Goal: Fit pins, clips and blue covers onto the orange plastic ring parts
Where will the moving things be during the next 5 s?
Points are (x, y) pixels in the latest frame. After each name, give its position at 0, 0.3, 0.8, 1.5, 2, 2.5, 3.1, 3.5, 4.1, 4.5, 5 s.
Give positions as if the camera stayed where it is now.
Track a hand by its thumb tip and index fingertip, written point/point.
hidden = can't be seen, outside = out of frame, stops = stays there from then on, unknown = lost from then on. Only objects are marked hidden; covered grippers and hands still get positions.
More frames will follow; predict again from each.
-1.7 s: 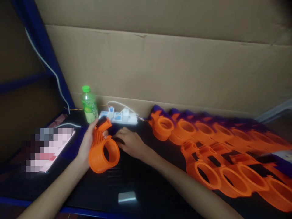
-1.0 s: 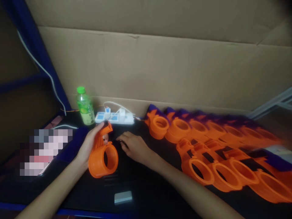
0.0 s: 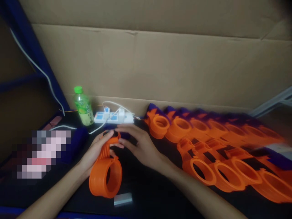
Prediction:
orange plastic ring part: (106, 170) (102, 168) (105, 174) (107, 180) (109, 181) (105, 182) (108, 167) (109, 154) (110, 139) (109, 153) (114, 160)
small blue clip: (123, 135) (120, 132) (120, 135) (119, 142) (120, 142) (115, 146) (113, 133) (110, 129) (106, 124) (100, 126) (104, 129)
blue plastic cover: hidden hidden hidden hidden hidden hidden hidden hidden hidden (124, 111) (117, 143)
left hand: (114, 131)/(116, 132) (108, 127)/(114, 133) (111, 129)/(115, 136) (117, 137)/(118, 136) (117, 138)/(119, 134) (115, 146)/(118, 135) (111, 132)/(113, 133) unknown
right hand: (120, 141)/(115, 132) (120, 141)/(117, 124) (119, 142)/(118, 129) (124, 149)/(119, 138) (124, 150)/(119, 139) (121, 153)/(118, 142) (116, 135)/(114, 117) (72, 136)/(70, 129) (73, 129)/(70, 122) (130, 104)/(137, 86) (122, 148)/(122, 137)

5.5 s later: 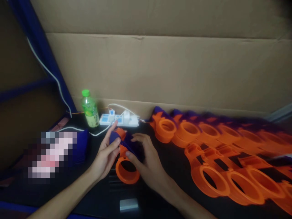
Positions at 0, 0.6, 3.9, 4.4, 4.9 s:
orange plastic ring part: (127, 163) (129, 167) outside outside outside
orange plastic ring part: (283, 195) (283, 195) (283, 195) (250, 196) (196, 197)
blue plastic cover: (133, 147) (134, 148) outside outside outside
left hand: (120, 138)/(116, 122) (122, 141)/(119, 126) (129, 144)/(132, 145) (128, 144)/(132, 145) (137, 169)/(146, 143)
right hand: (129, 151)/(132, 139) (131, 149)/(132, 140) outside unknown

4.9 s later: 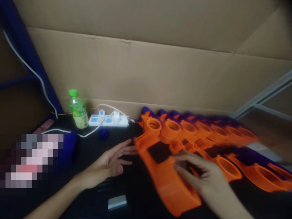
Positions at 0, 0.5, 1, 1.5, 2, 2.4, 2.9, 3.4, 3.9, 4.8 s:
orange plastic ring part: (170, 179) (103, 163) (104, 168) (103, 185) (103, 189) (107, 191) (103, 179) (95, 163) (104, 160) (103, 169)
small metal blade: hidden hidden hidden (138, 149) (137, 155) (130, 151) (113, 136) (104, 128) (103, 128) (105, 131)
thin black pin: hidden hidden hidden hidden hidden hidden hidden hidden (123, 134) (108, 134)
left hand: (124, 164)/(133, 140) (103, 127)/(112, 128) (109, 131)/(116, 132) (115, 143)/(122, 140) (118, 149)/(124, 144) (123, 154)/(127, 152) (115, 138)/(120, 140) (101, 127)/(109, 131) (105, 130)/(109, 130) (107, 133)/(109, 133)
right hand: (176, 160)/(175, 161) (122, 203)/(119, 195) unknown

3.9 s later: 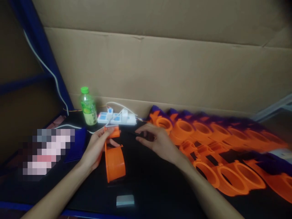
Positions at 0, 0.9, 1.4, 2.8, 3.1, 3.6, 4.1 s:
orange plastic ring part: (114, 158) (113, 167) (107, 160) (113, 167) (113, 169) (118, 175) (120, 173)
thin black pin: (132, 133) (118, 132) hidden hidden hidden hidden hidden
small blue clip: hidden hidden hidden (127, 136) (127, 135) (133, 136) (127, 140)
left hand: (115, 128)/(118, 129) (117, 131)/(118, 132) (106, 124)/(113, 130) (117, 130)/(120, 133) (118, 131)/(121, 131) (122, 133)/(124, 137) (121, 132)/(121, 135)
right hand: (137, 138)/(135, 134) (125, 130)/(120, 126) (116, 136)/(112, 133) (128, 138)/(126, 131) (129, 138)/(126, 128) (135, 135)/(130, 126) (130, 146)/(126, 130)

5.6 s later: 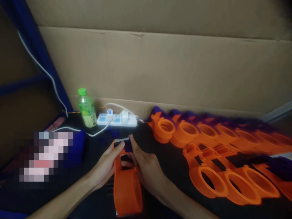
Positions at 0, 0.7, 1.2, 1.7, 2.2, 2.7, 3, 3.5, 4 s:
orange plastic ring part: (127, 186) hidden hidden hidden (127, 162) (135, 160) (135, 162) (135, 162) (132, 167)
small blue clip: (128, 146) hidden hidden hidden (113, 134) (116, 143) (117, 145) (118, 148) (119, 162)
blue plastic cover: hidden hidden hidden (101, 127) (132, 146) (134, 144) (134, 146) (135, 148) (140, 162)
left hand: (124, 142)/(125, 141) (110, 132)/(115, 132) unknown
right hand: (132, 155)/(130, 136) (102, 144)/(89, 128) (76, 139)/(76, 127) (110, 121)/(106, 117) (135, 148)/(133, 145) (136, 149)/(130, 136) (135, 152)/(129, 137) (135, 153)/(130, 138) (136, 149)/(134, 143)

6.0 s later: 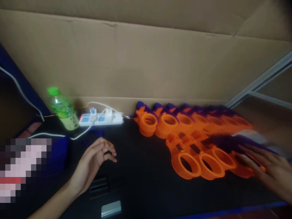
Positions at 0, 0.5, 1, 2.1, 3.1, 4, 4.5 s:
orange plastic ring part: (244, 164) (244, 173) stops
orange plastic ring part: (222, 158) (224, 160) (208, 169) (91, 162) (90, 192) (96, 193) (83, 164)
blue plastic cover: (230, 144) (233, 152) stops
small metal blade: hidden hidden hidden hidden (126, 149) (112, 142) hidden
left hand: (103, 142)/(109, 147) (104, 143)/(108, 148) (120, 169)/(126, 147) (88, 128)/(93, 136) (104, 145)/(112, 150) (107, 147)/(113, 149) (83, 129)/(89, 138)
right hand: (238, 146)/(233, 152) (234, 135)/(230, 148) (216, 153)/(209, 149) (110, 212)/(116, 214) (124, 143)/(127, 149) (112, 139)/(110, 142) (106, 135)/(108, 139)

